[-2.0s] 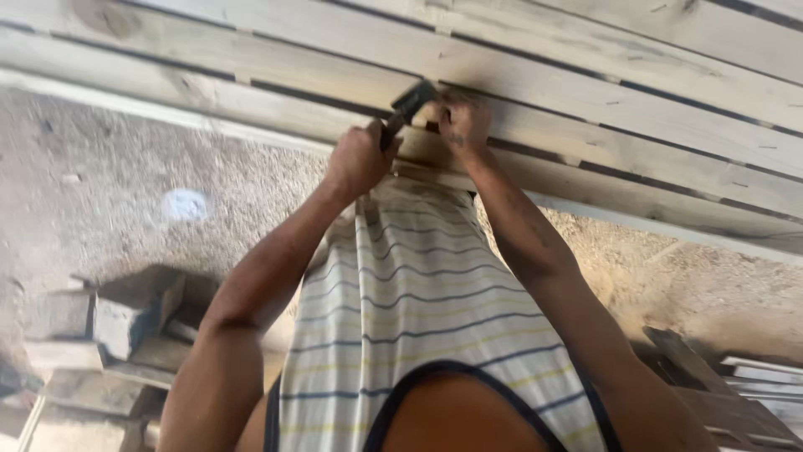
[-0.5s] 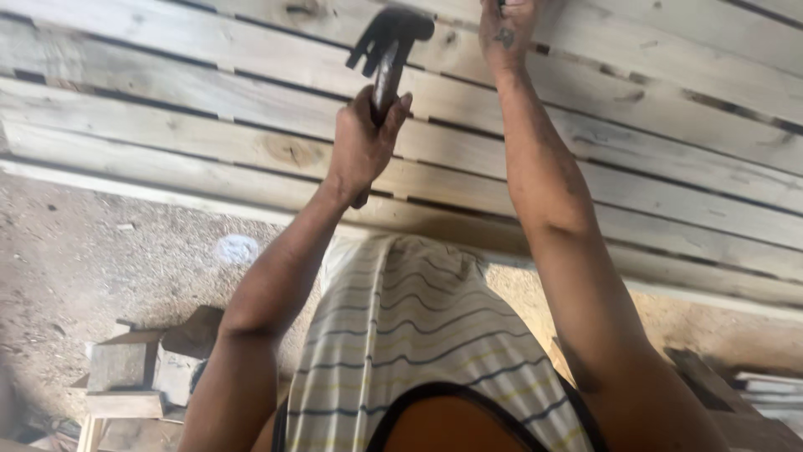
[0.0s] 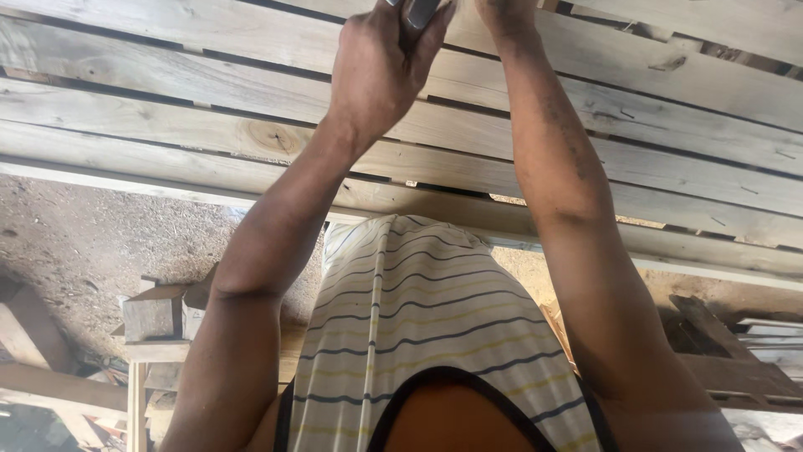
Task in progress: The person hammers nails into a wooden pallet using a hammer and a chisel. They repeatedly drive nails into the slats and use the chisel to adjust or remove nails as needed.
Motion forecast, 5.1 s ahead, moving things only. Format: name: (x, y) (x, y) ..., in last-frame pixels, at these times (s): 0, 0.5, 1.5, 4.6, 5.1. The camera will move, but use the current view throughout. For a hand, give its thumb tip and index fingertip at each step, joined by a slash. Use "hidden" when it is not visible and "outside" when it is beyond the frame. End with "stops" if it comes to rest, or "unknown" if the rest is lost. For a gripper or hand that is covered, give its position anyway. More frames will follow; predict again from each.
claw hammer: (414, 15) (429, 20) (394, 105) (351, 201) (368, 185)
left hand: (438, 22)/(413, 37) (444, 32)/(417, 52) (407, 140)/(394, 144) (361, 214)/(351, 210) (379, 202)/(366, 198)

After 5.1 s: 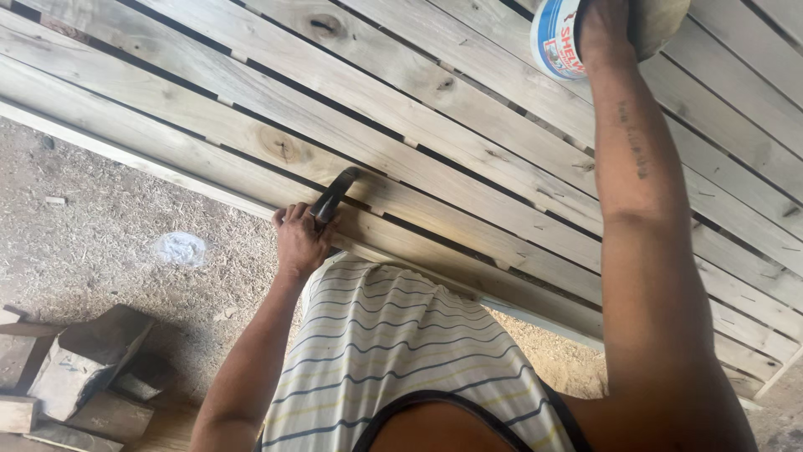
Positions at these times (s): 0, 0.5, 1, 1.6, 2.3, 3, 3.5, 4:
claw hammer: (330, 201) (338, 201) (402, 185) (363, 198) (307, 231) (305, 213) (377, 170) (432, 150)
handful of small nails: hidden hidden (441, 184) (403, 239) (413, 214) (421, 193) (447, 123) hidden
left hand: (338, 218)/(324, 214) (344, 221)/(329, 217) (425, 202)/(418, 190) (398, 226)/(392, 237) (344, 247)/(343, 252) (338, 233)/(328, 253) (393, 194)/(376, 202) (441, 170)/(416, 169)
right hand: (583, 5)/(586, 4) outside (449, 181)/(449, 175) (419, 240)/(408, 239) (486, 164)/(484, 165) (428, 192)/(423, 188) (445, 126)/(444, 123) (450, 123)/(442, 122)

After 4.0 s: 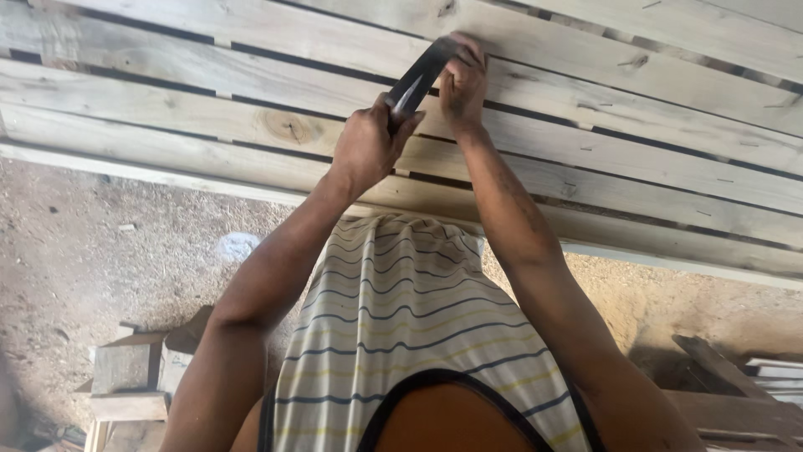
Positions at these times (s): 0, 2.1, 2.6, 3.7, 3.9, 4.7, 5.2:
claw hammer: (412, 90) (339, 136) (346, 121) (355, 116) (359, 109) (385, 101) (371, 100)
handful of small nails: hidden hidden (382, 136) (413, 76) (408, 78) (407, 101) (399, 129)
left hand: (425, 111)/(399, 115) (351, 155)/(338, 165) (370, 147)/(371, 141) (371, 139)/(356, 151) (375, 137)/(358, 140) (393, 131)/(376, 137) (378, 132)/(365, 141)

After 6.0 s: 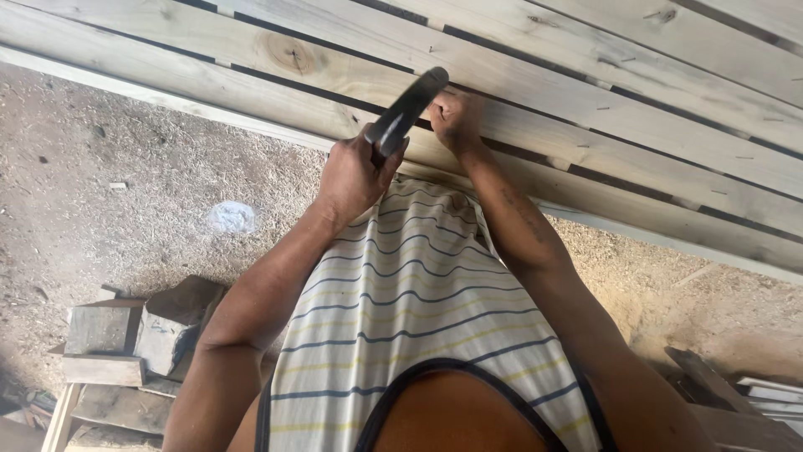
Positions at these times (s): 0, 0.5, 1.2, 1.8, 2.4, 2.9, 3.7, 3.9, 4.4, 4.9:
claw hammer: (399, 119) (398, 129) (398, 101) (403, 36) outside outside (407, 7) outside outside outside
handful of small nails: hidden hidden hidden (437, 79) hidden hidden hidden (414, 46) outside hidden
left hand: (398, 146)/(381, 145) (395, 151)/(381, 153) (400, 141)/(395, 143) (422, 70)/(417, 77) outside outside (409, 47)/(400, 50) (402, 36)/(389, 48) (416, 2)/(400, 16) outside
right hand: (430, 102)/(427, 102) (434, 106)/(434, 106) (425, 99)/(390, 128) (444, 81)/(440, 82) outside outside (425, 24)/(401, 60) (413, 49)/(408, 52) outside outside

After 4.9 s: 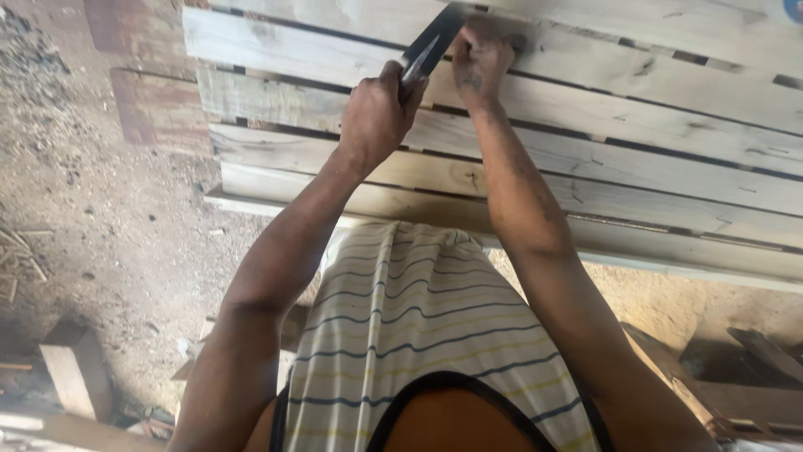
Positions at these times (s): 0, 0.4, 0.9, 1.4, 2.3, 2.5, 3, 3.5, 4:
claw hammer: (424, 53) (418, 67) (414, 106) (398, 121) (388, 111) (398, 103) (425, 105) (414, 112) (371, 142)
handful of small nails: hidden hidden hidden hidden (445, 75) (444, 70) (427, 106) (412, 139) (397, 171)
left hand: (426, 84)/(405, 87) (423, 94)/(402, 104) (417, 141)/(407, 138) (405, 160)/(404, 160) (408, 136)/(392, 145) (409, 137)/(388, 145) (418, 134)/(400, 127) (416, 147)/(402, 143) (385, 170)/(376, 175)
right hand: (457, 31)/(457, 39) (457, 35)/(456, 38) (458, 94)/(401, 129) (425, 121)/(387, 151) (448, 78)/(443, 72) (444, 73)/(441, 67) (446, 68)/(444, 80) (471, 90)/(418, 117) (399, 168)/(395, 174)

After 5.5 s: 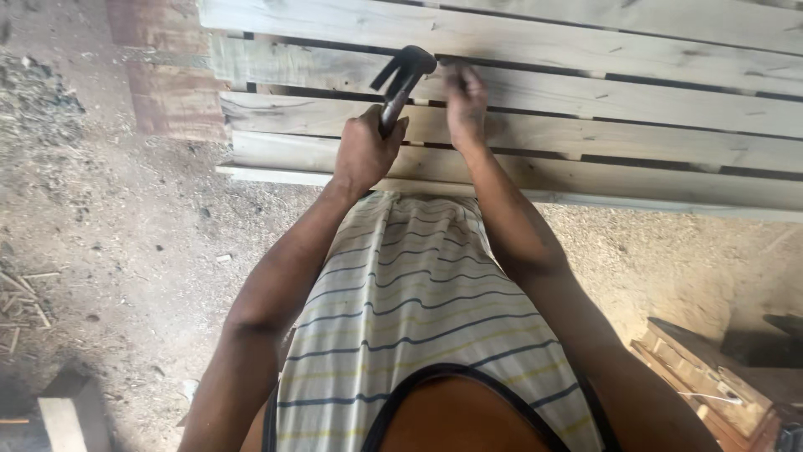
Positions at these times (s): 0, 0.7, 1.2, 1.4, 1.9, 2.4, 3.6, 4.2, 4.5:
claw hammer: (400, 90) (372, 121) (336, 139) (343, 142) (343, 138) (342, 120) (353, 140) (365, 164) (327, 165)
handful of small nails: hidden (402, 158) (385, 105) (385, 104) hidden hidden hidden hidden hidden
left hand: (409, 118)/(392, 127) (387, 145)/(379, 156) (357, 157)/(345, 173) (359, 168)/(342, 182) (355, 167)/(351, 168) (342, 146)/(330, 145) (356, 152)/(340, 142) (358, 178)/(348, 166) (336, 182)/(331, 182)
right hand: (454, 72)/(441, 66) (402, 152)/(400, 153) (389, 110)/(386, 106) (384, 113)/(382, 111) (390, 109)/(385, 106) outside outside outside (500, 18)/(512, 2)

